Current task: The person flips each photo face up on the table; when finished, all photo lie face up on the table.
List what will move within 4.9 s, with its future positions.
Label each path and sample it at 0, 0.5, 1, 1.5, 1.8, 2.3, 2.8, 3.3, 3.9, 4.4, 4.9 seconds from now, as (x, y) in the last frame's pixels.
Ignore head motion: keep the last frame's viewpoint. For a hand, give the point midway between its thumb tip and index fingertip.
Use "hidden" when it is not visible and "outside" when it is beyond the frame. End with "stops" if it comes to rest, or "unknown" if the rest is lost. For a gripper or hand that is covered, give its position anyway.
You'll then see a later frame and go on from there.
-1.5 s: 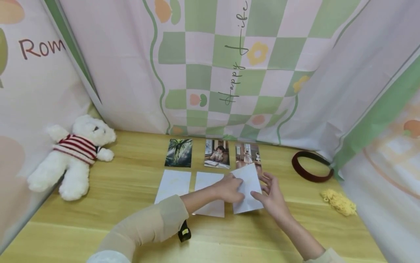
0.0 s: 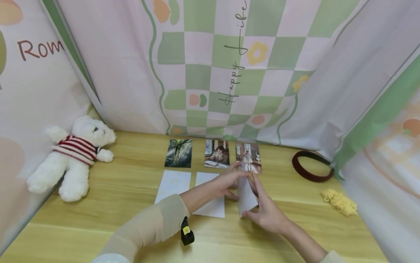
potted monstera plant photo: (247, 191) (244, 193) (244, 196) (247, 196) (248, 198) (249, 199) stops
left hand: (254, 167) (254, 168) (257, 177) (246, 186) (247, 189) (255, 195) (251, 203) (252, 200) (225, 189) (213, 194) (213, 194)
right hand: (256, 191) (252, 196) (253, 203) (257, 208) (259, 211) (260, 213) (259, 210) (256, 198) (235, 188) (228, 189) (233, 187)

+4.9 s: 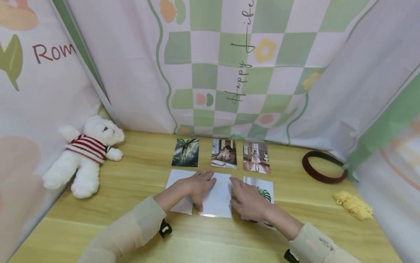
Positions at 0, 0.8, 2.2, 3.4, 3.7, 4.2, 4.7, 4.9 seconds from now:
blue aurora photo: (216, 195) (216, 193) (217, 192) (217, 186) (216, 185) (219, 188) stops
left hand: (220, 194) (216, 191) (215, 193) (229, 172) (229, 168) (232, 167) (228, 169) (225, 171)
right hand: (239, 187) (236, 187) (242, 177) (236, 180) (233, 181) (230, 186) (228, 191) (228, 194)

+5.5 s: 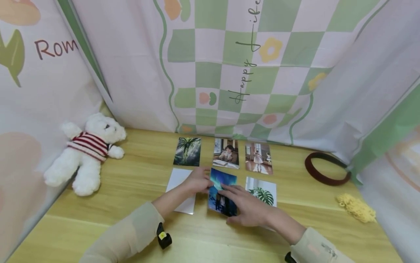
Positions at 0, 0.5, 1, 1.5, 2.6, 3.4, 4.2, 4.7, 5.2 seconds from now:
left hand: (221, 177) (223, 185) (227, 194) (226, 198) (196, 184) (175, 189) (177, 188) (178, 188) (186, 182)
right hand: (230, 205) (231, 209) (232, 209) (232, 209) (218, 190) (198, 184) (201, 180) (202, 178) (204, 175)

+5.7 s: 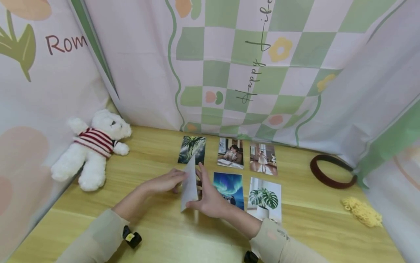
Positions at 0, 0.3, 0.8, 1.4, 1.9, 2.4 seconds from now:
dark purple scene photo: (190, 183) (190, 185) (185, 181) (184, 184) (184, 188) (184, 191)
left hand: (197, 174) (198, 174) (196, 174) (189, 176) (184, 177) (186, 187)
right hand: (202, 181) (199, 185) (192, 189) (192, 197) (192, 203) (191, 206)

